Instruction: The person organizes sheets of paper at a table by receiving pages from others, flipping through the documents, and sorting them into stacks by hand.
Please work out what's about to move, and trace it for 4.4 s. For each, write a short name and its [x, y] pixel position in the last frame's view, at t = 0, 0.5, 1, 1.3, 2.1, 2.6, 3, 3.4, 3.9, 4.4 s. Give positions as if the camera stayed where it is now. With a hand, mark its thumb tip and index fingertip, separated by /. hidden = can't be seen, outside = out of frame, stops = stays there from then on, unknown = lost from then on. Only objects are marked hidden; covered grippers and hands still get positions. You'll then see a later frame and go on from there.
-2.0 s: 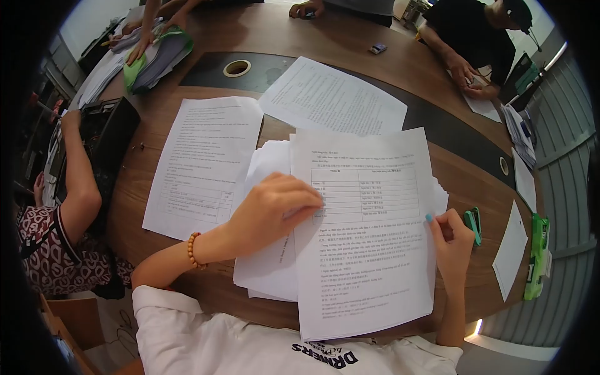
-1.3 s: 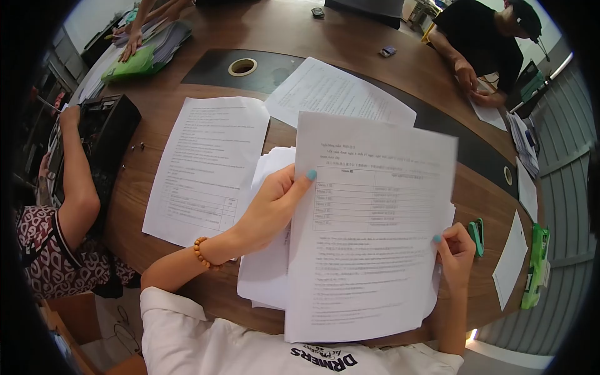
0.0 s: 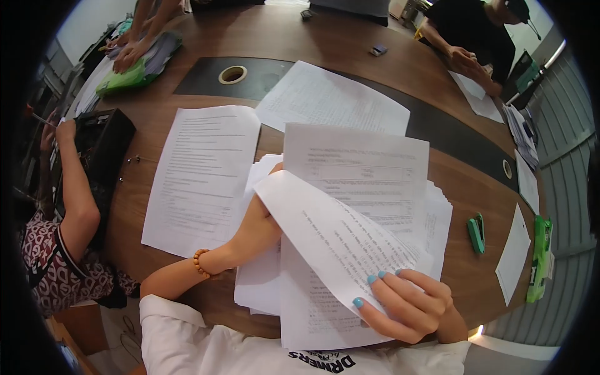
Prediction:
left hand: [301, 204]/[299, 167] [306, 209]/[307, 208] stops
right hand: [365, 315]/[365, 307] [365, 329]/[375, 309] [493, 163]/[475, 165] [474, 159]/[461, 162] [449, 164]/[446, 158] [433, 174]/[438, 161] [434, 175]/[442, 172] [436, 176]/[439, 177] [446, 272]/[444, 260] [406, 329]/[399, 316]

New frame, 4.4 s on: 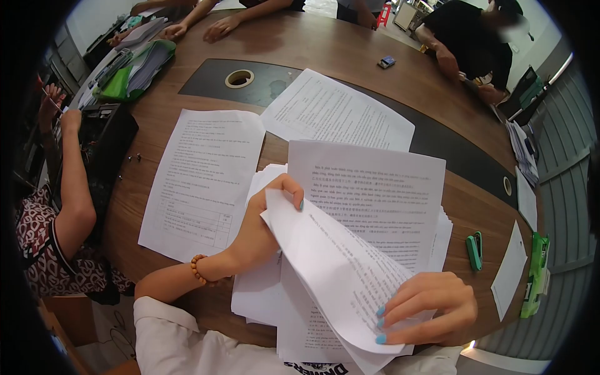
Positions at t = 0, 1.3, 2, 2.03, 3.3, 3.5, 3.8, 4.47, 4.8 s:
sheaf of printed pages: [358, 248] [349, 269] [341, 235] [341, 237] [353, 273] [352, 266] [357, 265] [356, 270] [350, 270]
stapled multi-page document: [202, 181] [195, 186] [196, 164] [197, 165] stops
printed text sheet: hidden hidden hidden hidden hidden hidden [373, 195] [386, 202] [477, 203]
left hand: [302, 216]/[301, 204] [311, 225]/[315, 228] [318, 233]/[317, 230] [319, 233]/[318, 230] [315, 227]/[314, 230] [308, 227]/[315, 228] [309, 224]/[315, 226] stops
right hand: [405, 346]/[399, 333] [211, 26]/[223, 9] [170, 232]/[172, 195] [172, 235]/[175, 197] [454, 154]/[446, 153] [441, 160]/[435, 161] [443, 190]/[441, 183] [463, 189]/[460, 170] [528, 188]/[528, 180]

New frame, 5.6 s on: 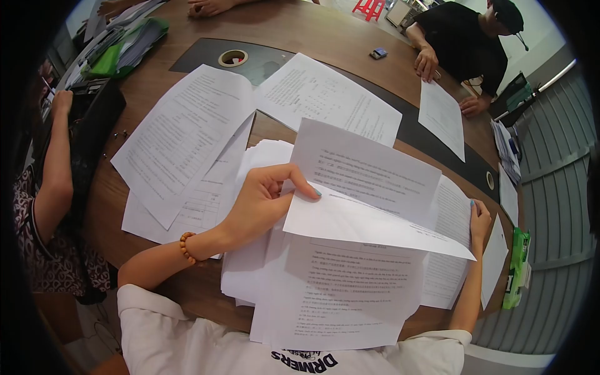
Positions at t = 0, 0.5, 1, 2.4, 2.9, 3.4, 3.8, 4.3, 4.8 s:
sheaf of printed pages: [352, 246] [354, 242] [353, 244] [355, 251] [354, 250] [365, 256] stops
printed text sheet: [445, 225] [445, 219] [444, 273] [444, 273] [444, 273] hidden hidden hidden hidden
printed text sheet: hidden hidden [368, 179] [414, 176] [459, 191] [453, 226] [458, 243] hidden hidden
printed text sheet: hidden hidden hidden hidden [387, 176] [401, 187] [392, 193] [467, 199] [465, 203]
left hand: [307, 198]/[314, 198] [307, 198]/[313, 197] [304, 196]/[311, 199] [304, 197]/[313, 199] [306, 199]/[312, 200] [308, 199]/[303, 206] [306, 203]/[297, 211] stops
right hand: [473, 203]/[474, 200] [469, 183]/[469, 180] [437, 174]/[440, 164] [487, 172]/[482, 167] [516, 179]/[507, 181] [496, 196]/[495, 198] [467, 188]/[464, 175] [517, 194]/[514, 195] [515, 199]/[512, 200]

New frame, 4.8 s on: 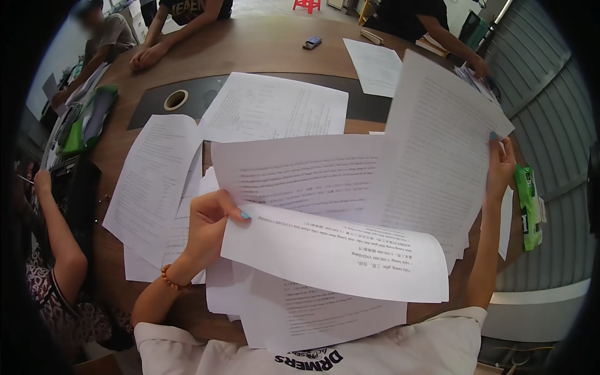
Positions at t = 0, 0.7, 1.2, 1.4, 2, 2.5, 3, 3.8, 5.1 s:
sheaf of printed pages: [314, 253] [289, 209] [250, 201] [201, 224] [127, 277] [186, 251] [317, 254] [300, 258] [353, 208]
printed text sheet: hidden hidden hidden hidden hidden hidden hidden [431, 205] [429, 289]
printed text sheet: [436, 159] [436, 206] [466, 193] [507, 177] [388, 206] [367, 300] hidden hidden hidden
left hand: [245, 213]/[237, 223] [212, 183]/[190, 153] [169, 162]/[189, 145] [163, 157]/[183, 138] [127, 143]/[149, 131] [154, 147]/[173, 124] [214, 190]/[221, 171] [210, 219]/[215, 208] [267, 255]/[229, 135]
right hand: [492, 137]/[490, 139] [450, 165]/[463, 159] [486, 189]/[485, 174] [532, 178]/[533, 158] [450, 188]/[444, 162] [406, 258]/[384, 190] [400, 195]/[385, 197] [460, 167]/[458, 169] [464, 202]/[462, 160]

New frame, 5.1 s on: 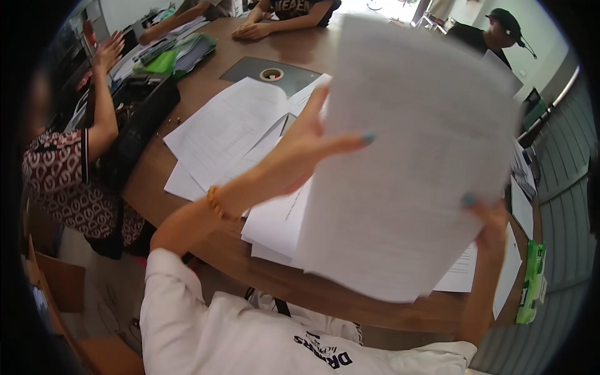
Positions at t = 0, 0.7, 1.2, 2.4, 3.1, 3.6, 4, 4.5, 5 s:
sheaf of printed pages: [403, 164] [433, 113] [491, 189] [477, 184] [474, 185] [476, 189] stops
stapled multi-page document: [225, 136] [225, 136] [225, 136] [225, 142] [247, 123] [228, 121] [242, 107] [245, 110] [225, 98]
left hand: [371, 135]/[359, 90] [371, 126]/[374, 106] [254, 238]/[252, 183] [171, 149]/[160, 145] [246, 40]/[256, 40] [253, 115]/[253, 105] [332, 133]/[340, 114] [300, 101]/[304, 94] [228, 103]/[246, 105]
right hand: [473, 200]/[478, 176] [461, 175]/[469, 164] [503, 226]/[504, 219] [484, 219]/[481, 212] [483, 217]/[482, 212] [486, 220]/[484, 213] [490, 220]/[492, 215] unknown

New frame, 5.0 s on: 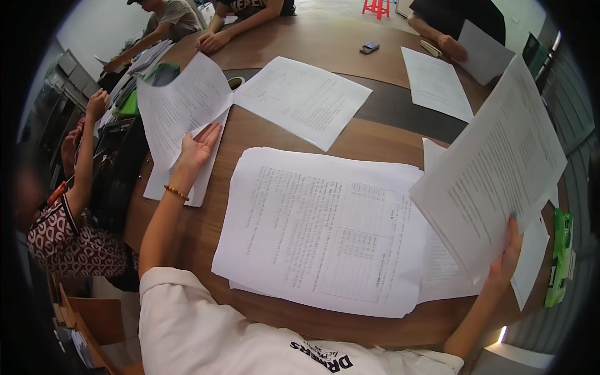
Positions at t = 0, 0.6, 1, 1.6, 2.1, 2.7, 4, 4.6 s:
sheaf of printed pages: [495, 173] [497, 173] [496, 164] [503, 169] [498, 161] [505, 171] [491, 187] [490, 184]
stapled multi-page document: [186, 127] [192, 135] [188, 130] [192, 139] [177, 146] [179, 150] [184, 149] [192, 144]
left hand: [190, 131]/[210, 126] [189, 67]/[199, 61] [195, 130]/[188, 136] [192, 138]/[187, 137] [219, 122]/[225, 105] [215, 82]/[216, 69] [183, 121]/[188, 117] [267, 67]/[237, 53]
right hand: [514, 217]/[514, 204] [512, 215]/[513, 204] [517, 216]/[521, 203] [520, 215]/[526, 205] [518, 217]/[523, 205] [524, 233]/[525, 217] [514, 243]/[517, 230] [513, 240]/[515, 227]

